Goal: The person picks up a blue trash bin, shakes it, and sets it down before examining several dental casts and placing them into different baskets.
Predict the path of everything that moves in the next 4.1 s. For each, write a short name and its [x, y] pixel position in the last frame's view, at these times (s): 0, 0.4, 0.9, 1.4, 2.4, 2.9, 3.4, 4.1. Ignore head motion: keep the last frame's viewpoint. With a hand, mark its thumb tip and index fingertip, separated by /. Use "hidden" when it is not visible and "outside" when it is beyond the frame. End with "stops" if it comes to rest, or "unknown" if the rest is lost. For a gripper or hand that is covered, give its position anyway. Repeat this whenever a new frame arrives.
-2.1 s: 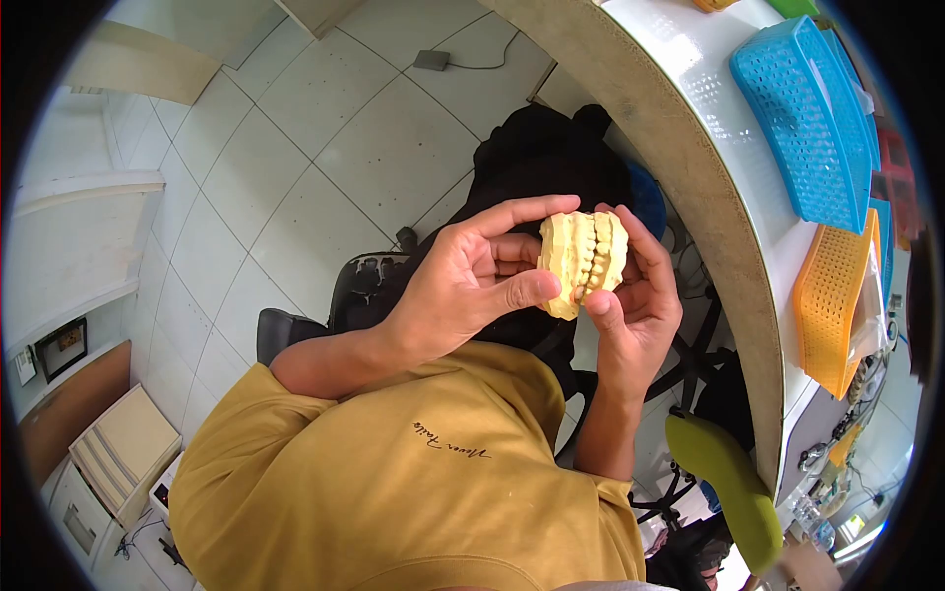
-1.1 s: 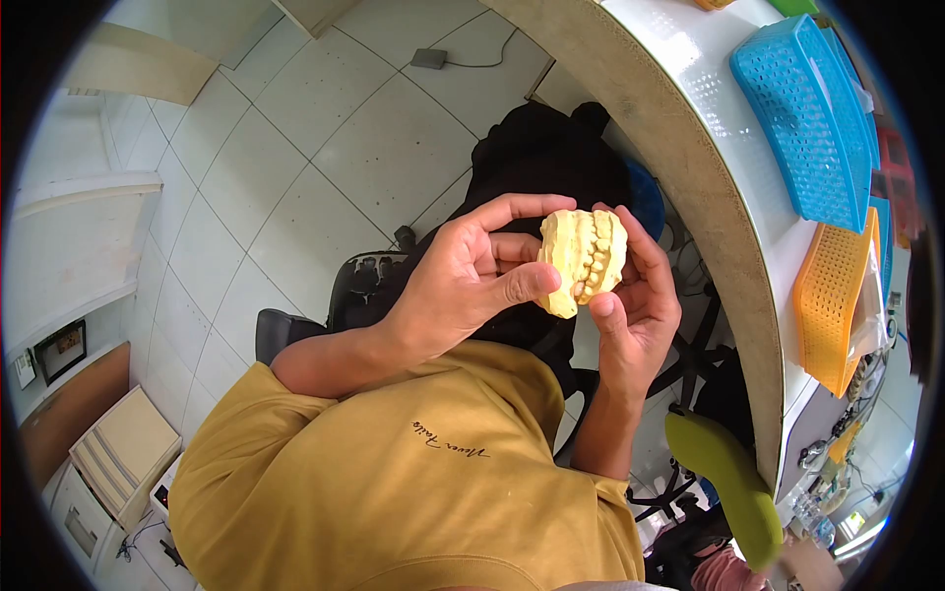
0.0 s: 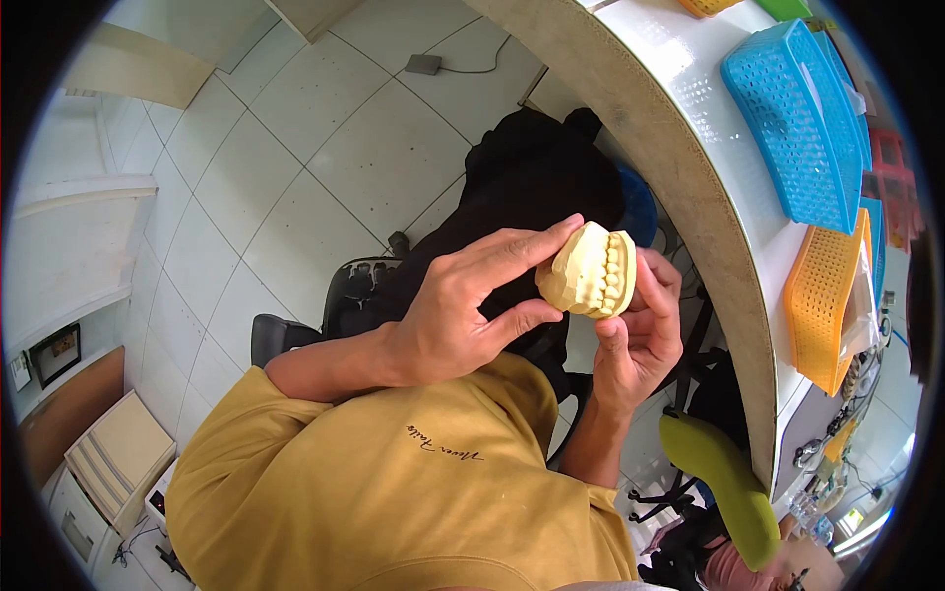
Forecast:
large yellow dental cast with crown: [576, 269] [559, 259] [567, 272] [571, 274] [575, 271] [716, 276] [784, 286] [784, 251]
small yellow dental cast: [620, 273] [603, 239] [609, 243] [614, 247] [631, 253] [833, 309] [894, 334] [868, 299]
left hand: [559, 317]/[570, 213] [578, 282]/[567, 182] [570, 254]/[581, 208] [573, 257]/[586, 214] [587, 275]/[596, 207] [779, 343]/[773, 197] [884, 316]/[846, 244] [868, 287]/[850, 208]
right hand: [595, 319]/[638, 254] [544, 294]/[627, 224] [567, 287]/[630, 225] [572, 289]/[633, 228] [585, 300]/[652, 237] [808, 354]/[840, 309] [886, 370]/[902, 282] [864, 317]/[875, 289]

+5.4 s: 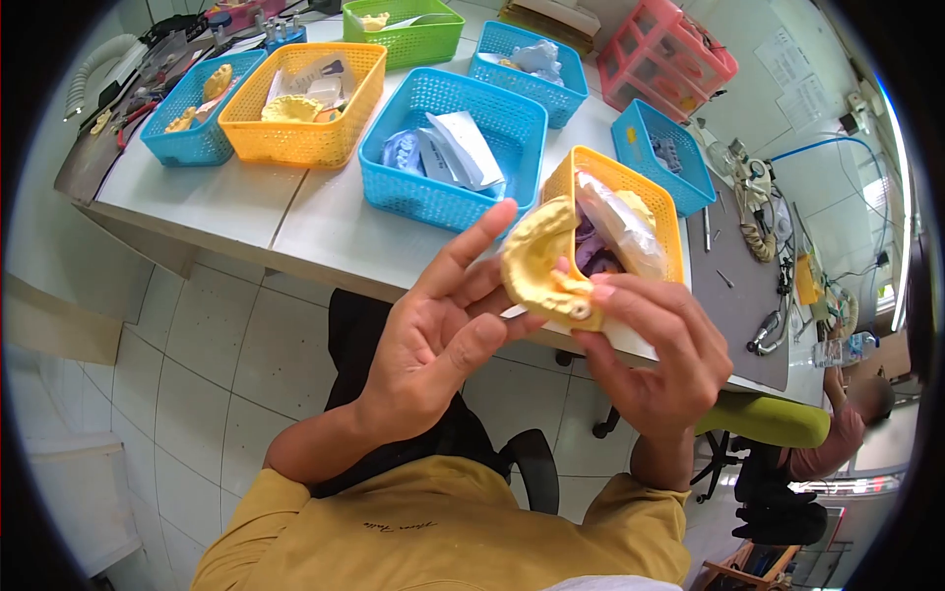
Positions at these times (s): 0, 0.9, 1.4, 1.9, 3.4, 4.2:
large yellow dental cast with crown: [543, 269] [620, 180] [620, 180] [620, 180] [620, 180] hidden
blue basket with white packets and blue casts: [455, 152] [455, 152] [455, 152] [455, 152] [455, 152] [492, 164]
left hand: [501, 310]/[498, 200] [194, 287]/[195, 224] [84, 253]/[73, 237] [76, 190]/[84, 212] [68, 173]/[50, 181] [275, 145]/[291, 123]
right hand: [571, 323]/[599, 289] [624, 286]/[648, 262] [628, 283]/[647, 254] [615, 346]/[589, 330] [454, 211]/[485, 179] [498, 291]/[503, 259]

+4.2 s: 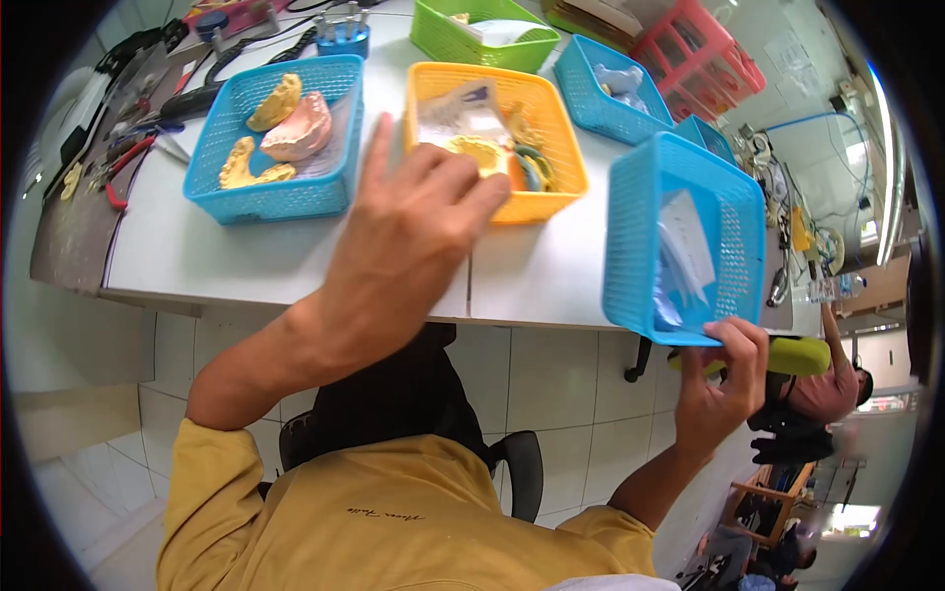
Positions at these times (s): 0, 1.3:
blue basket with white packets and blue casts: [684, 241] [414, 162]
yellow basket with paper and dental casts: [493, 140] [522, 129]
left hand: [469, 205]/[491, 180] [48, 290]/[36, 303]
right hand: [688, 330]/[712, 321] [468, 192]/[488, 177]

